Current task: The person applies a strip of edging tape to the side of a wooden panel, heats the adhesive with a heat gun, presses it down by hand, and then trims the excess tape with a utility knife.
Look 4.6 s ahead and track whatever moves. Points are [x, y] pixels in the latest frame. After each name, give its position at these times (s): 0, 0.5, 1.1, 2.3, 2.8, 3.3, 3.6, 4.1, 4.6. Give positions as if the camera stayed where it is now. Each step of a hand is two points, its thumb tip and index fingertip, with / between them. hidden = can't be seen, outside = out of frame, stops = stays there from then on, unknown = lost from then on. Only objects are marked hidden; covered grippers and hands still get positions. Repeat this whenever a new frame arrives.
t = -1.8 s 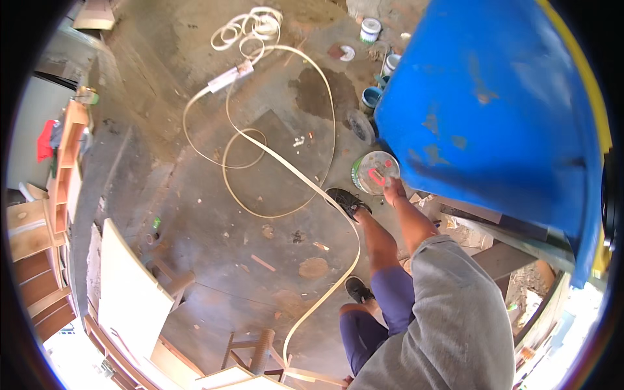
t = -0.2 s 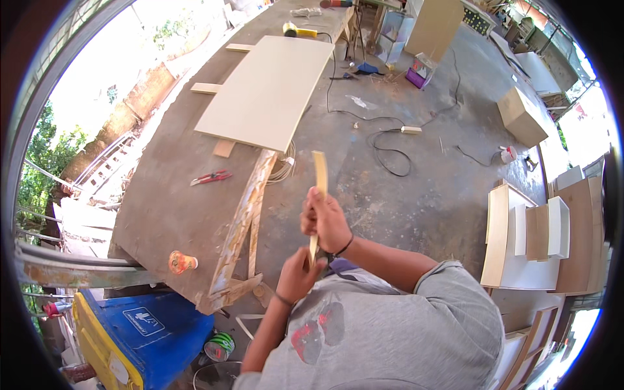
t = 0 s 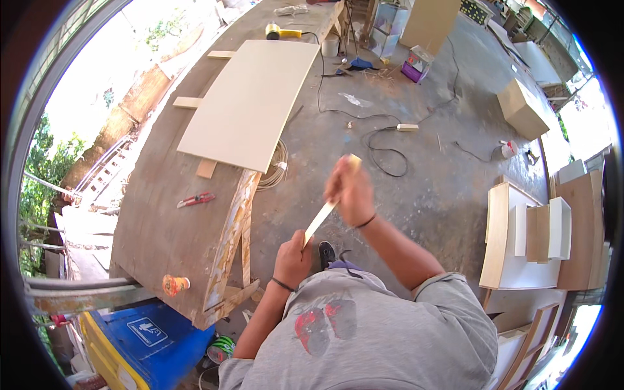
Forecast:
cream edging tape strip: [320, 218] [322, 140] [317, 93] [307, 87] [306, 86] [305, 88] [305, 89] [307, 88] [302, 100]
left hand: [312, 240]/[308, 241] [318, 169]/[313, 171] [304, 125]/[301, 127] [300, 122]/[300, 126] [298, 122]/[298, 126] [298, 119]/[299, 125] [300, 119]/[299, 124] [299, 117]/[300, 123] [301, 114]/[301, 118]
right hand: [350, 157]/[340, 177] [327, 114]/[324, 111] [327, 63]/[320, 68] [313, 57]/[310, 63] [313, 56]/[316, 60] [313, 62]/[316, 61] [312, 68]/[314, 69] [303, 93]/[307, 86] [308, 83]/[297, 73]

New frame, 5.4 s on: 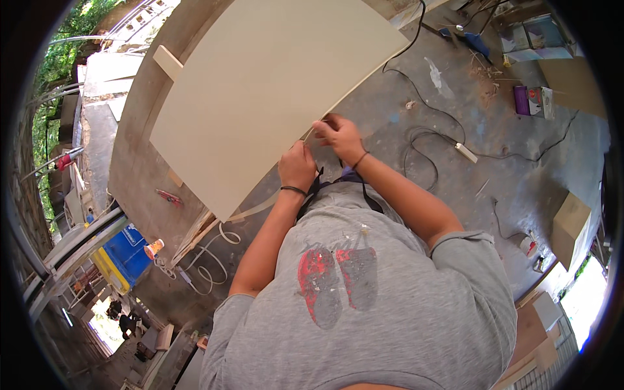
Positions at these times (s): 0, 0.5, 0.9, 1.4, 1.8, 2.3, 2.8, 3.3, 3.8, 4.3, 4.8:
cream edging tape strip: [310, 133] [292, 151] [285, 160] [267, 176] [265, 177] [259, 183] [260, 185] [266, 177] [269, 175] [279, 164] [290, 153]
left hand: [305, 145]/[306, 150] [260, 210]/[263, 214] [239, 223]/[241, 225] [241, 215]/[241, 218] [240, 215]/[238, 220] [240, 211]/[236, 217] [240, 211]/[237, 215] [239, 211]/[236, 214] [238, 209]/[220, 191] [242, 206]/[217, 186] [240, 204]/[214, 180]
right hand: [317, 122]/[319, 120] [312, 116]/[311, 117] [326, 107]/[332, 102] [290, 143]/[303, 132] [290, 144]/[301, 132] [278, 157]/[286, 150] [274, 163]/[277, 157] [240, 200]/[242, 198] [242, 200]/[244, 198] [243, 209]/[237, 182] [251, 196]/[235, 176]

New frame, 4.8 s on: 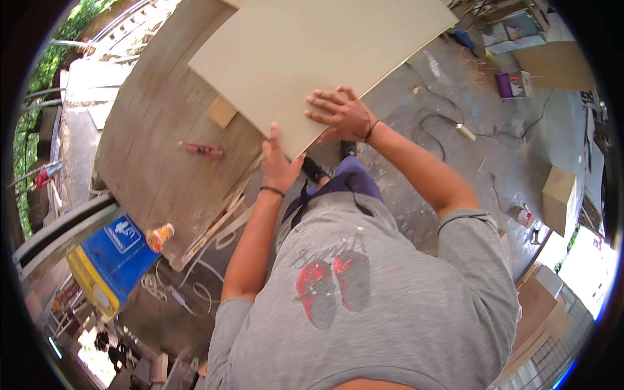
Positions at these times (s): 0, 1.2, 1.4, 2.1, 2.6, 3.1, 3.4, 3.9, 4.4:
cream edging tape strip: [375, 86] [384, 72] [393, 61] [357, 95] [360, 85] [362, 89] [354, 99] [360, 102] [347, 104]
yellow heat gun: hidden outside outside outside outside outside outside outside [508, 19]
large cream wooden panel: [314, 51] [327, 39] [328, 31] [313, 40] stops
left hand: [300, 156]/[270, 123] [321, 129]/[293, 94] [321, 130]/[296, 96] [300, 149]/[280, 116] [294, 147]/[269, 121] [287, 157]/[266, 140] [287, 160]/[256, 153] [289, 149]/[291, 143] [270, 158]/[276, 154]
right hand: [320, 140]/[307, 113] [334, 117]/[315, 91] [354, 98]/[336, 77] [408, 48]/[399, 28] [441, 15]/outside [448, 18]/[445, 10] outside outside [491, 40]/[490, 36]

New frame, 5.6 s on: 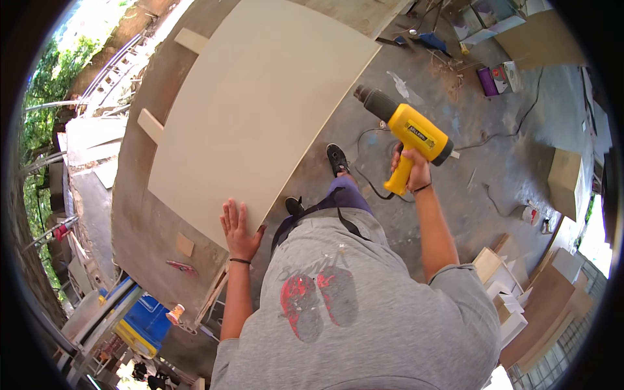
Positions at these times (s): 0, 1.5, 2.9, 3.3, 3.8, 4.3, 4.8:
yellow heat gun: [414, 132] [315, 258] [310, 252] [332, 225] [361, 189] [377, 164] [386, 150]
left hand: [264, 225]/[242, 202] [247, 248]/[231, 224] [243, 243]/[227, 225] [244, 242]/[228, 223] [256, 218]/[243, 194] [291, 157]/[286, 124] [299, 147]/[290, 123]
right hand: [404, 152]/[398, 147] [319, 269]/[316, 255] [313, 261]/[311, 248] [329, 240]/[328, 238] [351, 207]/[349, 205] [366, 185]/[362, 182] [374, 172]/[371, 171]

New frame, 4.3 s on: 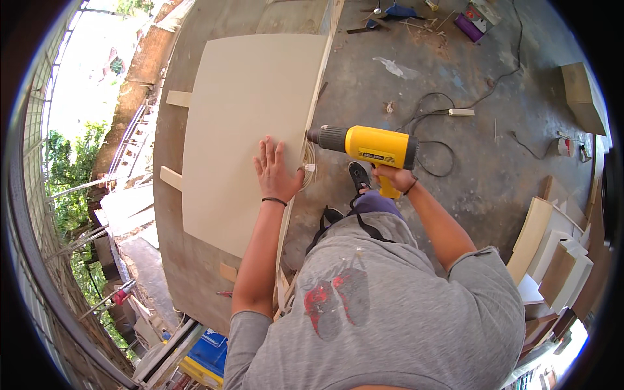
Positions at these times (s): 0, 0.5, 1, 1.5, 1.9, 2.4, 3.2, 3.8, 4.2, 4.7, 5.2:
yellow heat gun: [374, 146] [377, 132] [387, 90] [390, 72] [392, 73] [392, 79] [381, 138] [368, 191] [357, 228] [349, 247] [344, 257]
left hand: [298, 169]/[281, 141] [301, 157]/[284, 139] [302, 153]/[285, 141] [302, 153]/[286, 141] [302, 157]/[286, 141] [300, 165]/[287, 141] [292, 207]/[282, 185] [286, 246]/[275, 226] [282, 264]/[270, 246] [281, 262]/[270, 246] [283, 267]/[268, 247]
right hand: [375, 171]/[372, 170] [377, 156]/[375, 156] [385, 113]/[380, 110] [387, 92]/[384, 91] [389, 95]/[386, 95] [389, 101]/[385, 100] [379, 164]/[375, 160] [368, 217]/[363, 210] [360, 250]/[355, 244] [352, 267]/[347, 247] [347, 269]/[339, 253]

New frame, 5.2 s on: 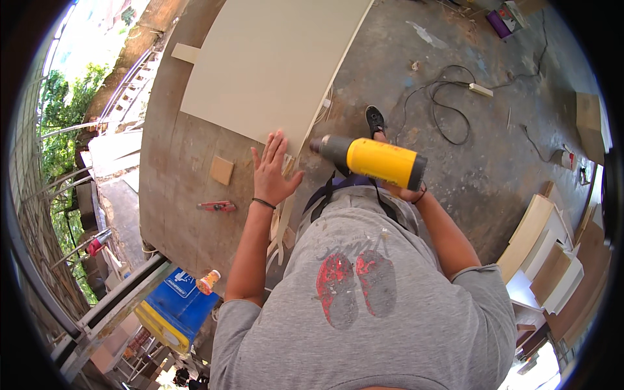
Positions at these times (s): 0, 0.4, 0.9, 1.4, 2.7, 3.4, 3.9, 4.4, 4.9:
yellow heat gun: [378, 162] [370, 171] [382, 155] [398, 134] [442, 20] [452, 14] [427, 94] [384, 163] [413, 112]
left hand: [296, 171]/[285, 137] [278, 163]/[277, 135] [298, 161]/[279, 132] [299, 159]/[288, 139] [309, 175]/[285, 151] [311, 180]/[287, 149] [308, 176]/[281, 145] [309, 175]/[281, 143] [312, 159]/[280, 133]
right hand: [379, 179]/[374, 156] [379, 184]/[372, 158] [383, 176]/[378, 150] [395, 160]/[392, 149] [436, 35]/[433, 35] [444, 28]/[441, 27] [424, 118]/[416, 112] [389, 184]/[380, 158] [413, 138]/[406, 126]

